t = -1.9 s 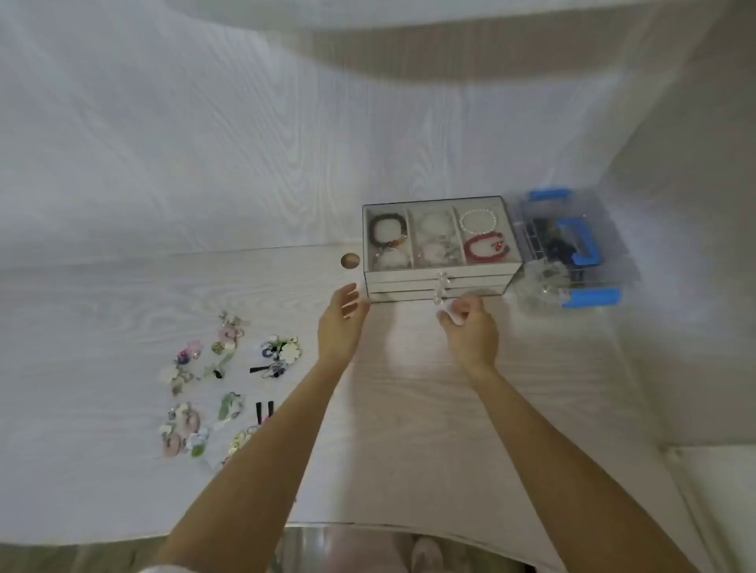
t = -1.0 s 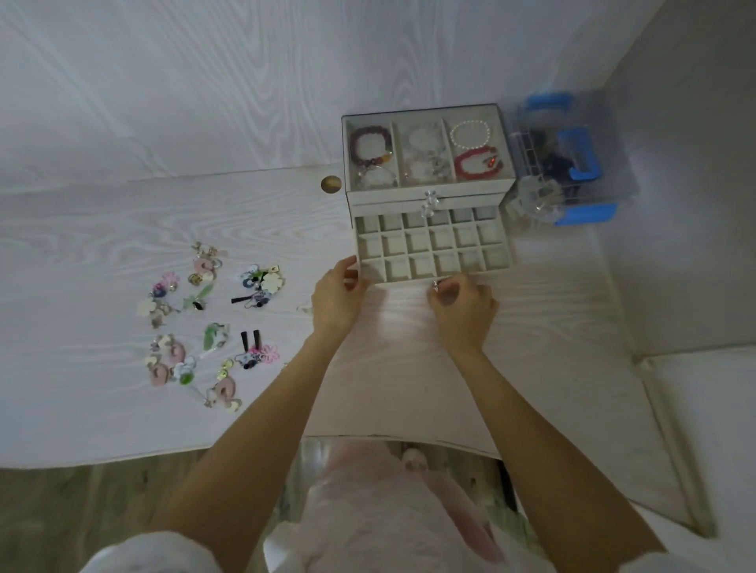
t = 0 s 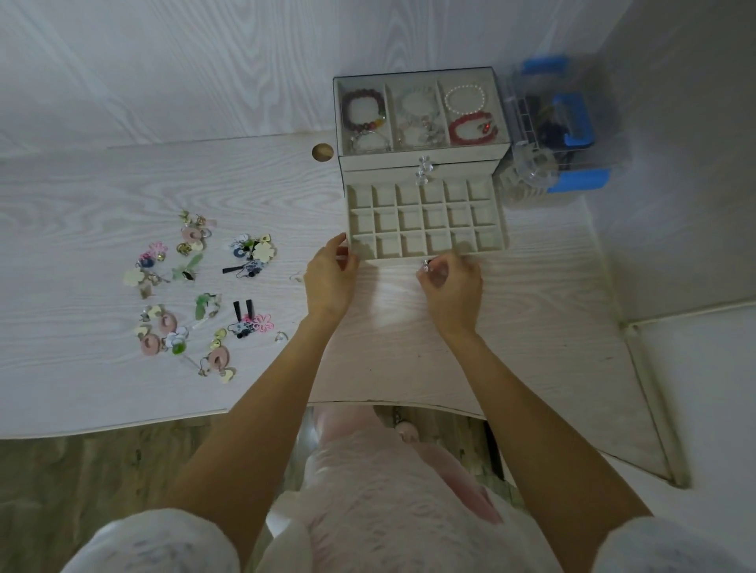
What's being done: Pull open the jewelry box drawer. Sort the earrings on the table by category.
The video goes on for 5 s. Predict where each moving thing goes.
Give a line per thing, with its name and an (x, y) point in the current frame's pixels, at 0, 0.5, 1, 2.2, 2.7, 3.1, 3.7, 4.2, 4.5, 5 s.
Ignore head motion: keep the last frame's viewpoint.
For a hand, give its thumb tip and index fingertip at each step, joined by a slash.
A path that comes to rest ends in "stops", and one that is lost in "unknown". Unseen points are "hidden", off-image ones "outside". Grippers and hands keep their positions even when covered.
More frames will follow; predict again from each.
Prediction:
white flower earring with blue bead: (137, 273) (137, 273) (137, 273) (124, 278) (94, 253) (117, 237) stops
white flower earring with blue bead: (260, 250) (260, 250) (255, 249) (247, 257) (138, 213) (134, 222) stops
pink ring earring with cream heart: (193, 235) (193, 235) (193, 235) (193, 235) (193, 235) (193, 235) (193, 235) (189, 230) (200, 255) (200, 260)
pink ring earring with cream heart: (149, 343) (149, 343) (149, 343) (149, 343) (149, 343) (149, 343) (149, 343) (149, 343) (137, 319) (150, 330)
left hand: (355, 250)/(343, 233) (227, 370)/(231, 353) (180, 291)/(169, 267) (126, 284)/(117, 274) (95, 261)/(65, 240) (108, 244)/(102, 227) (118, 250)/(119, 231) (166, 232)/(179, 215) (135, 315)/(127, 302) (138, 337)/(141, 330)
right hand: (420, 273)/(430, 268) (356, 365)/(350, 356) (264, 259)/(252, 240) (241, 268)/(239, 245) (134, 230)/(133, 212) (147, 222)/(131, 211) (216, 229)/(207, 215) (188, 232)/(196, 227) (196, 253)/(205, 254) (200, 257)/(198, 253)

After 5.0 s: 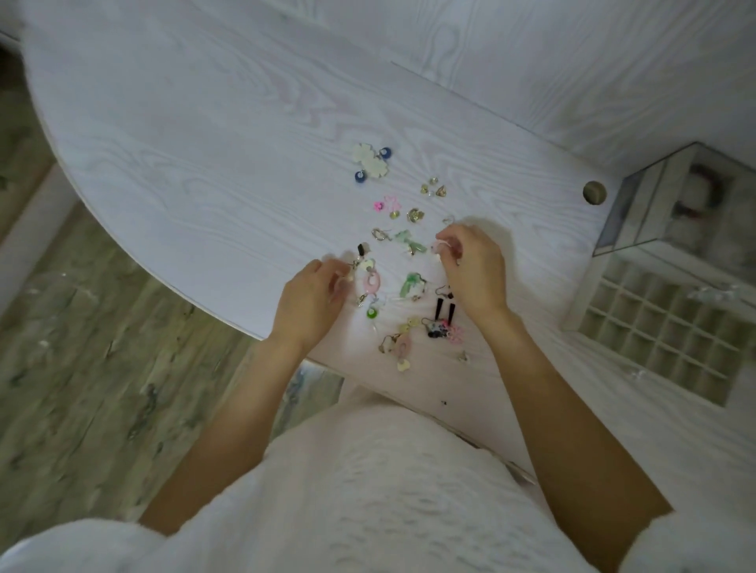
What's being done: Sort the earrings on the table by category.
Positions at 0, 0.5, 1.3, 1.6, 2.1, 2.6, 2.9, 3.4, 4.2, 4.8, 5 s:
pink ring earring with cream heart: (441, 246) (487, 249) (543, 276) (553, 270) (557, 265) stops
pink ring earring with cream heart: (350, 275) (365, 273) (531, 268) (546, 270) stops
pink ring earring with cream heart: (371, 280) (371, 280) (371, 280) (371, 280) (368, 280) (365, 280) (364, 280) (393, 278) (522, 292) (530, 300) (545, 299)
pink ring earring with cream heart: (403, 350) (403, 350) (403, 350) (403, 350) (403, 350) (407, 342) (421, 332) (460, 332) (533, 309) (543, 304) (541, 306)
left hand: (345, 282)/(345, 273) (367, 273)/(366, 264) (524, 260)/(525, 248) (536, 266)/(542, 253) (393, 274)/(403, 260) (381, 283)/(366, 273) (369, 278)/(367, 267) (400, 282)/(405, 263) (512, 293)/(511, 262) (521, 288)/(533, 273) (499, 283)/(514, 278)
right hand: (442, 243)/(439, 235) (484, 247)/(476, 244) (546, 280)/(555, 259) (556, 280)/(572, 247) (515, 338)/(509, 320) (391, 342)/(410, 324) (423, 329)/(421, 318) (467, 319)/(465, 310) (553, 320)/(556, 293) (554, 315)/(549, 299) (551, 326)/(553, 298)

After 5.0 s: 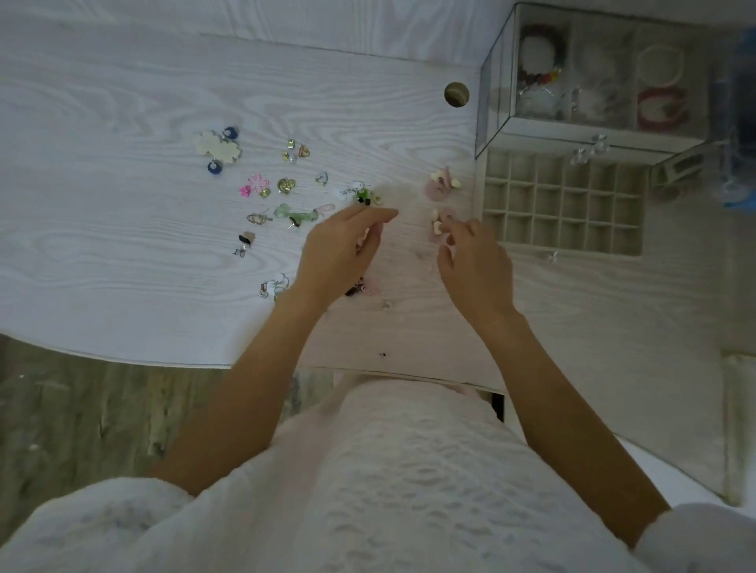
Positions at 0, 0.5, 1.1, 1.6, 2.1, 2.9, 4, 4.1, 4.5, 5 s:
small translucent pink earring: (325, 209) (325, 209) (323, 195) (314, 183) (426, 258) hidden (451, 264) stops
small translucent pink earring: hidden (401, 260) (397, 261) (411, 264) (460, 267) (442, 265) stops
pale green leaf earring: (308, 254) (308, 254) (308, 254) (308, 254) (308, 254) (308, 254) (281, 241) (281, 238) (282, 241) (292, 250)
pale green leaf earring: (295, 214) (295, 214) (295, 214) (295, 214) (295, 214) (295, 214) (304, 210) (303, 213) (298, 213) (336, 213)
left hand: (377, 221)/(393, 210) (283, 271)/(279, 253) (315, 194)/(319, 188) (304, 187)/(311, 184) (413, 273)/(426, 237) (361, 258)/(374, 244) (282, 249)/(282, 230) (282, 246)/(280, 226) (281, 242)/(278, 235) (301, 252)/(300, 234)
right hand: (450, 243)/(445, 216) (401, 264)/(398, 254) (392, 264)/(392, 248) (408, 270)/(409, 256) (458, 280)/(466, 253) (446, 271)/(441, 250) (320, 205)/(313, 189) (315, 204)/(304, 184) (320, 212)/(299, 199) (340, 220)/(332, 207)

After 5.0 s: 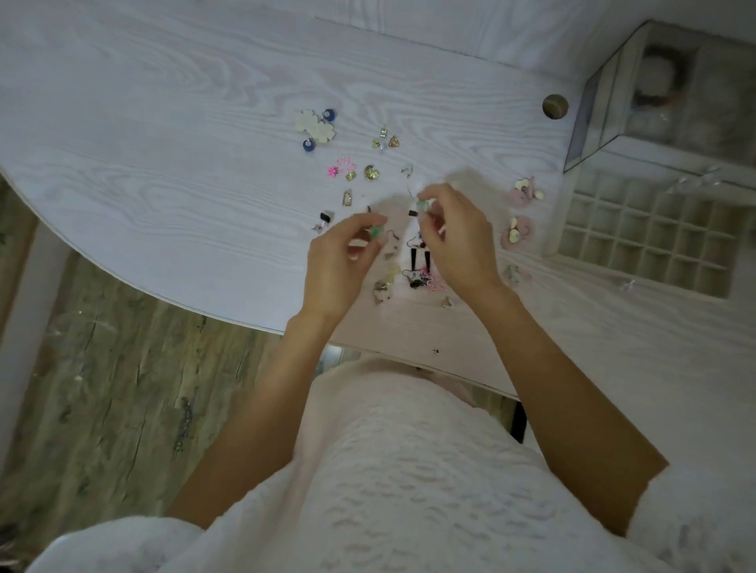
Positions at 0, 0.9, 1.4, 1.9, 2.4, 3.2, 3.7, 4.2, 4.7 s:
pale green leaf earring: (374, 233) (510, 320) (500, 315) stops
pale green leaf earring: (423, 204) (525, 326) (509, 315) hidden hidden hidden (510, 312) stops
black tassel earring: (418, 271) (418, 271) (418, 271) (418, 271) (412, 271) (408, 250) (485, 325) (480, 344) (482, 347)
black tassel earring: (428, 228) (428, 228) (428, 228) (428, 228) (431, 224) (456, 220) (533, 339) (514, 346) (499, 354)
left hand: (383, 236)/(385, 219) (498, 339)/(503, 301) (488, 323)/(498, 289) (391, 285)/(388, 267) (408, 276)/(405, 259) (409, 252)/(404, 252) (491, 332)/(485, 328) (471, 359)/(480, 326) (478, 364)/(491, 337)
right hand: (425, 212)/(419, 198) (520, 342)/(530, 308) (514, 327)/(515, 301) (452, 290)/(441, 272) (432, 228)/(425, 203) (452, 211)/(457, 209) (534, 327)/(543, 328) (533, 366)/(538, 330) (499, 360)/(498, 337)

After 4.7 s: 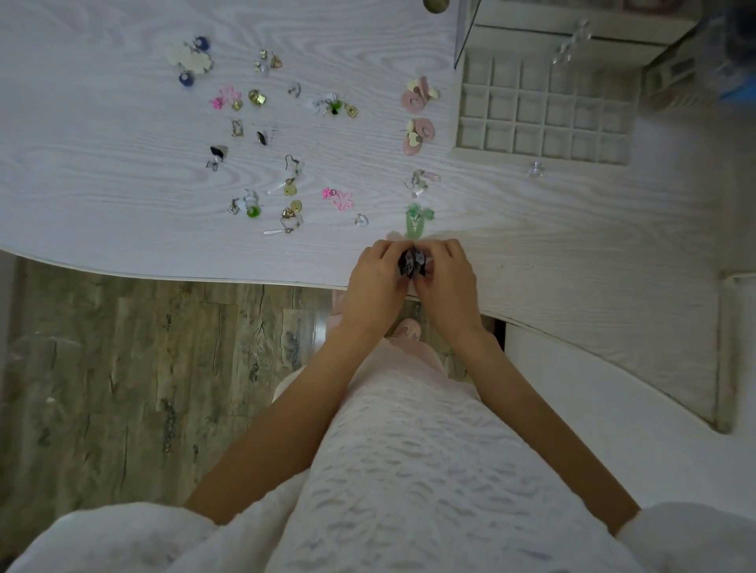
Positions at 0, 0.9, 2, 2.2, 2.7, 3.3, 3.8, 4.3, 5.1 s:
bright pink flower earring: (224, 98) (224, 98) (270, 101) (342, 129) (360, 138) (372, 139) stops
bright pink flower earring: (338, 197) (340, 186) (373, 159) (386, 145) (384, 139) (385, 135) stops
green bead earring with white petals: (253, 207) (253, 207) (253, 207) (253, 207) (253, 207) (253, 207) (253, 207) (254, 203) (243, 167)
green bead earring with white petals: (331, 105) (331, 105) (331, 105) (331, 105) (331, 105) (331, 105) (316, 105) (299, 139) (315, 161)
left hand: (400, 275)/(409, 246) (266, 177)/(257, 155) (280, 99)/(281, 101) (350, 130)/(352, 129) (351, 145)/(356, 124) (349, 147)/(362, 123) (245, 188)/(241, 163) (252, 204)/(250, 193) (237, 167)/(237, 165)
right hand: (420, 268)/(417, 246) (341, 188)/(341, 178) (360, 152)/(361, 155) (375, 138)/(377, 138) (392, 144)/(387, 125) (390, 139)/(385, 118) (331, 91)/(332, 80) (297, 133)/(303, 131) (319, 163)/(325, 155)

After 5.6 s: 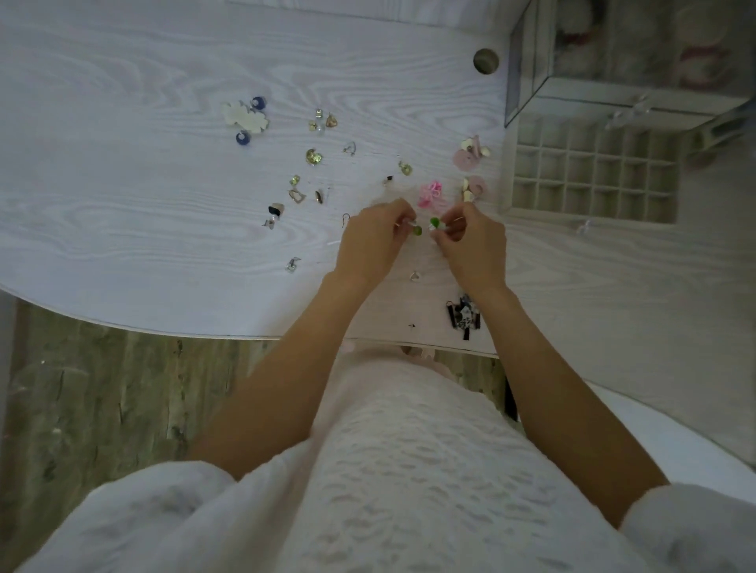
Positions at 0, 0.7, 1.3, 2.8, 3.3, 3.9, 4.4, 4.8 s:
green bead earring with white petals: (415, 228) (431, 229) stops
gold rectangular earring: (297, 196) (297, 196) (297, 196) (297, 196) (300, 196) (384, 231) (429, 246) (431, 263)
small gold earring: (313, 156) (313, 156) (313, 156) (313, 156) (308, 170) (434, 237) (445, 258) (440, 266)
left hand: (409, 221)/(409, 221) (425, 234)/(431, 217) (385, 230)/(391, 213) (289, 214)/(285, 193) (295, 200)/(295, 198) (383, 234)/(388, 231) (416, 253)/(425, 236) (423, 264)/(431, 249)
right hand: (434, 228)/(442, 223) (443, 234)/(440, 214) (449, 214)/(442, 188) (360, 173)/(354, 162) (308, 169)/(303, 157) (434, 243)/(427, 229) (440, 263)/(443, 254) (438, 273)/(440, 263)

